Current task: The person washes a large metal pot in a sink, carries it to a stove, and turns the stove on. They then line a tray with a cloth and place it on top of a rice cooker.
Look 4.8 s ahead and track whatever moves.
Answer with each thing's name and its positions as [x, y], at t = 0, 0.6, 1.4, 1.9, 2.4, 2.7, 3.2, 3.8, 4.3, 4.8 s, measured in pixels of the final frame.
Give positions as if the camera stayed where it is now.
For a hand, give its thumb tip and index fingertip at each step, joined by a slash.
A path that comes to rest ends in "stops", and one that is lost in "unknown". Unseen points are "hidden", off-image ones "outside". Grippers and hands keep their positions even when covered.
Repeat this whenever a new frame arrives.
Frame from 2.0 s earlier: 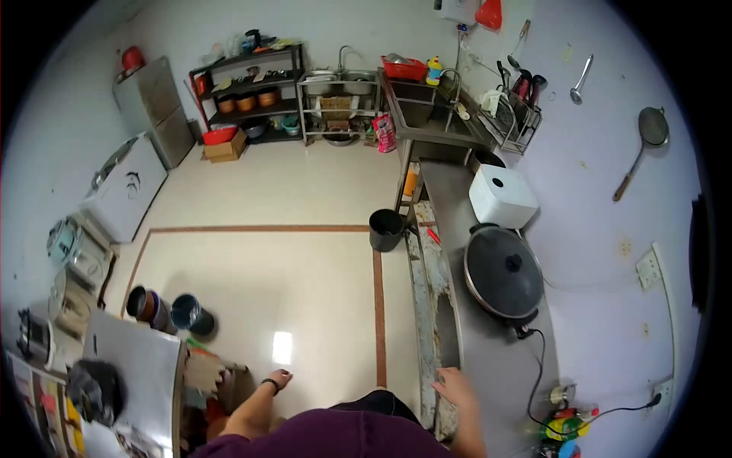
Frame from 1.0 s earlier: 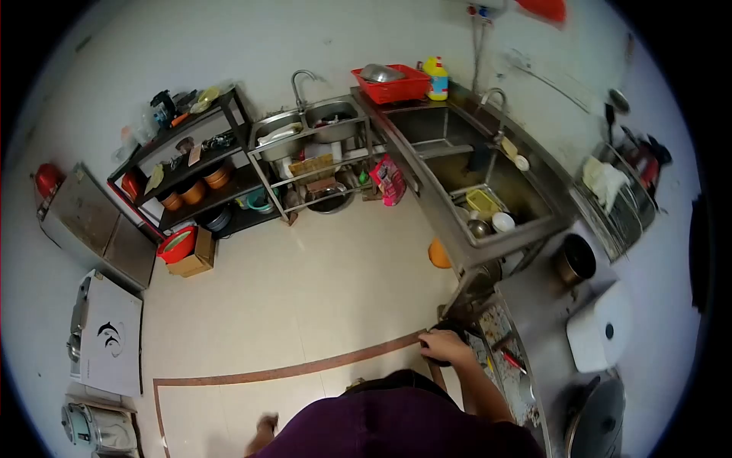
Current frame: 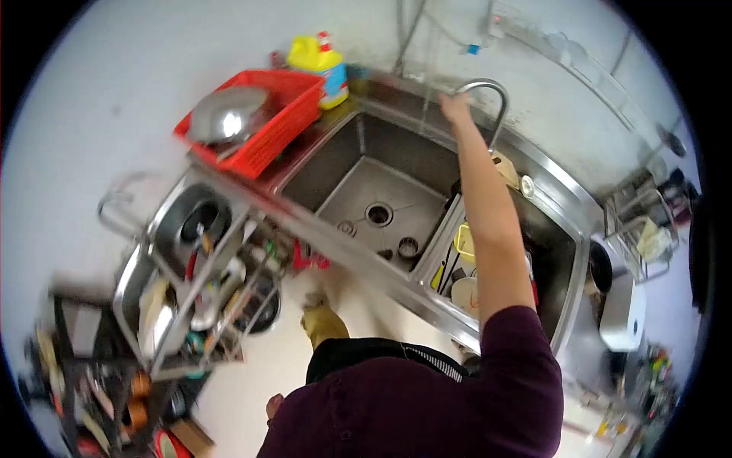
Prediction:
curved steel faucet: [498, 89] [508, 97] [499, 98] [491, 106] [469, 97] [478, 93] [472, 80] [471, 82] [464, 73] [477, 80]
dark steel wool scourer: [385, 254] [385, 254] [385, 254] [385, 254] [373, 282] [392, 241] [358, 101] [355, 101] stops
metal drain strainer basket: [408, 246] [408, 246] [408, 246] [408, 246] [408, 246] [408, 246] [408, 246] [409, 246] [388, 214] [429, 141]
left hand: [282, 395]/[280, 395] [281, 226]/[288, 218] [377, 194]/[376, 197] [388, 143]/[390, 147] [378, 281]/[375, 271] [395, 234]/[393, 232] [358, 108]/[360, 95] [402, 243]/[412, 237] [393, 202]/[383, 214] [429, 143]/[423, 141]
right hand: [440, 91]/[468, 91] [484, 162]/[489, 168] [429, 96]/[424, 102] [439, 89]/[435, 96] [457, 116]/[452, 130] [459, 117]/[455, 136] [455, 117]/[452, 131] [457, 123]/[457, 133] [444, 101]/[440, 108] [444, 100]/[442, 110]

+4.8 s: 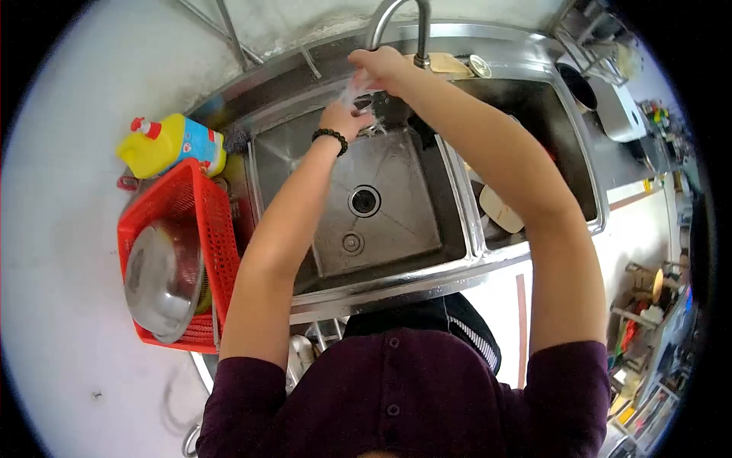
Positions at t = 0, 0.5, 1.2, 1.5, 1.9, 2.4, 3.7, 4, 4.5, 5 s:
curved steel faucet: [395, 6] [375, 32] [375, 32] hidden hidden hidden [396, 24] [429, 2] outside [408, 4]
metal drain strainer basket: [364, 110] [370, 86] [364, 75] [339, 87] [288, 147] [298, 202] [312, 220] stops
round metal sink stopper: [352, 243] [352, 243] [352, 243] [352, 243] [352, 243] [352, 243] [354, 243] [351, 239] [342, 190] [329, 169]
left hand: [369, 115]/[356, 115] [361, 96]/[365, 78] [354, 73]/[360, 55] [333, 96]/[330, 79] [289, 144]/[278, 134] [299, 211]/[288, 206] [352, 243]/[343, 226] [361, 257]/[357, 234] [331, 184]/[342, 186] [313, 166]/[330, 158]
right hand: [349, 56]/[353, 67] [359, 61]/[365, 63] [353, 53]/[359, 58] [345, 39]/[346, 59] [337, 42]/[337, 56] [384, 60]/[380, 72] [362, 60]/[361, 70] [428, 71]/[422, 85] [342, 52]/[337, 64] [366, 58]/[358, 71]

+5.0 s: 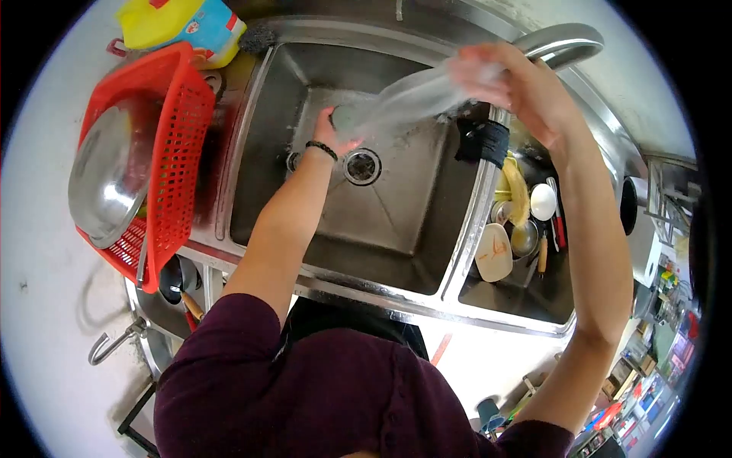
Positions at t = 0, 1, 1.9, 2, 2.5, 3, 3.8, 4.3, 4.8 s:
curved steel faucet: [583, 41] [592, 54] [604, 52] stops
metal drain strainer basket: [294, 161] [294, 161] [294, 161] [294, 161] [338, 164] [357, 164] hidden hidden hidden
round metal sink stopper: [347, 119] [277, 201] [356, 166] [357, 175] [343, 192] [368, 193] [360, 166] stops
left hand: [331, 107]/[354, 109] [287, 181]/[288, 197] [369, 183]/[359, 161] [364, 186]/[351, 166] [345, 202]/[340, 177] [371, 203]/[364, 183] [374, 186]/[366, 166] [364, 167]/[363, 164] [362, 168]/[359, 158]
right hand: [495, 47]/[468, 51] [530, 102]/[495, 98] [464, 173]/[462, 160] [442, 166]/[439, 159] [419, 167]/[413, 163] [431, 172]/[426, 170] [425, 196]/[422, 183] [415, 206]/[410, 195] [443, 206]/[443, 188]

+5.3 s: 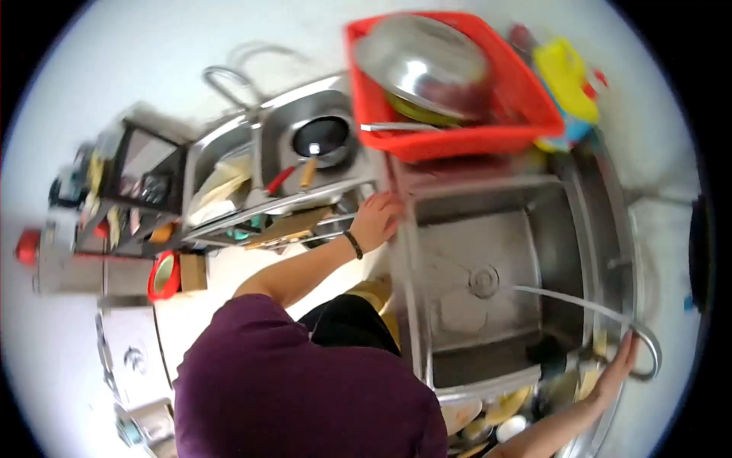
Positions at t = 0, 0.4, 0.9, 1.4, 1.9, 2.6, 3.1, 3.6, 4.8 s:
curved steel faucet: [653, 349] [638, 357] [638, 357] hidden hidden hidden hidden hidden hidden
cream mesh cloth: [222, 187] [222, 187] [176, 177] [163, 326] [248, 384] [246, 386] hidden hidden outside
rectangular steel tray: [215, 211] [215, 211] [215, 211] [215, 211] [213, 189] [200, 170] hidden hidden outside
left hand: [395, 223]/[401, 209] [240, 208]/[236, 200] [141, 183]/[145, 183] [145, 351]/[154, 352] [217, 413]/[227, 406] [230, 424]/[238, 416] unknown
right hand: [632, 335]/[634, 332] [582, 328]/[573, 312] [244, 229]/[249, 222] [241, 186]/[246, 190] [215, 213]/[203, 202] [191, 161]/[184, 155] unknown

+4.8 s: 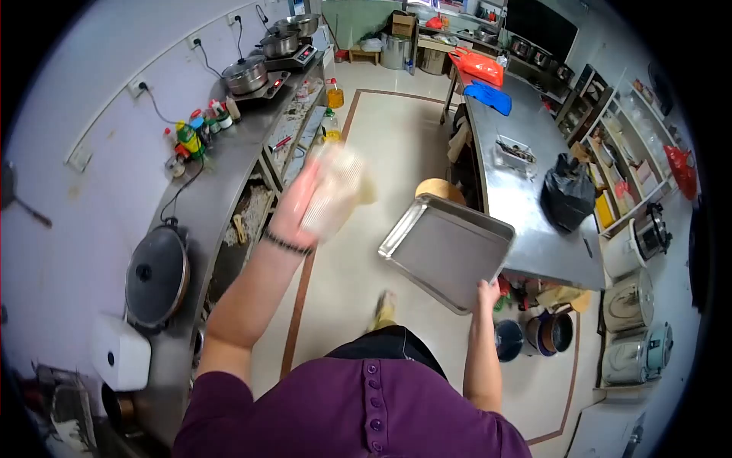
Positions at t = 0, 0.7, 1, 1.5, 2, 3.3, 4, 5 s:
cream mesh cloth: [337, 189] [369, 90] [377, 74] [397, 36] [431, 31] [528, 44] [536, 50] [535, 49]
rectangular steel tray: [447, 252] [376, 97] [380, 73] [400, 45] [432, 36] [526, 42] [535, 49] [534, 49]
left hand: [309, 159]/[340, 154] [330, 84]/[330, 83] [369, 62]/[367, 63] [393, 24]/[392, 23] [432, 36]/[433, 36] [513, 34]/[515, 36] [528, 44]/[528, 47] [516, 35]/[516, 36]
right hand: [481, 282]/[484, 273] [411, 106]/[410, 106] [407, 76]/[407, 75] [418, 50]/[418, 49] [442, 41]/[443, 41] [542, 48]/[544, 49] [539, 69]/[539, 71] [540, 55]/[539, 56]

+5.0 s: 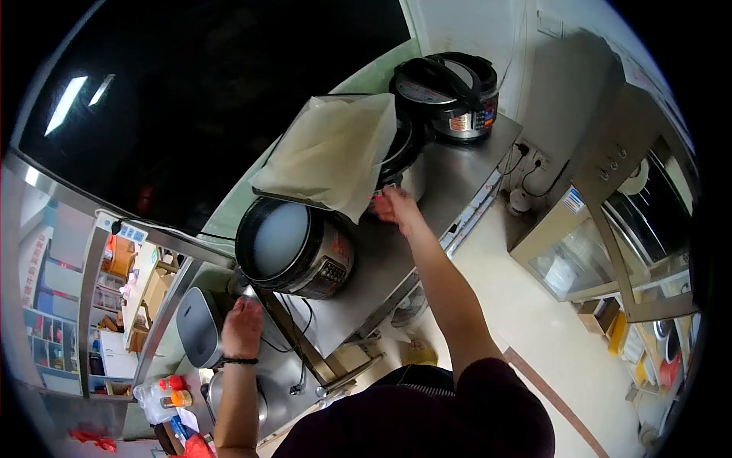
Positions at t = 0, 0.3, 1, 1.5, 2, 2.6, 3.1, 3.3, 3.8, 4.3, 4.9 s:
cream mesh cloth: [332, 151] [332, 151] [330, 167] [320, 147] [325, 167] [326, 152] [322, 149] [325, 144] [332, 158] [344, 129] [344, 126]
rectangular steel tray: [326, 153] [326, 153] [326, 153] [326, 153] [326, 153] [326, 153] [326, 153] [326, 153] [335, 151] [349, 122] [346, 121]
left hand: [238, 308]/[243, 299] [248, 268]/[254, 262] [257, 180]/[252, 178] [235, 160]/[229, 164] [241, 183]/[229, 184] [364, 168]/[350, 157] [362, 170]/[353, 168] [363, 165]/[353, 163] [298, 197]/[270, 199] [301, 165]/[279, 162] [295, 156]/[277, 164]
right hand: [386, 194]/[383, 198] [398, 155]/[396, 160] [314, 98]/[309, 99] [301, 83]/[299, 80] [295, 98]/[289, 97] [373, 104]/[364, 107] [395, 112]/[388, 110] [393, 108]/[385, 106] [357, 102]/[354, 95] [380, 81]/[382, 75] [381, 80]/[381, 75]

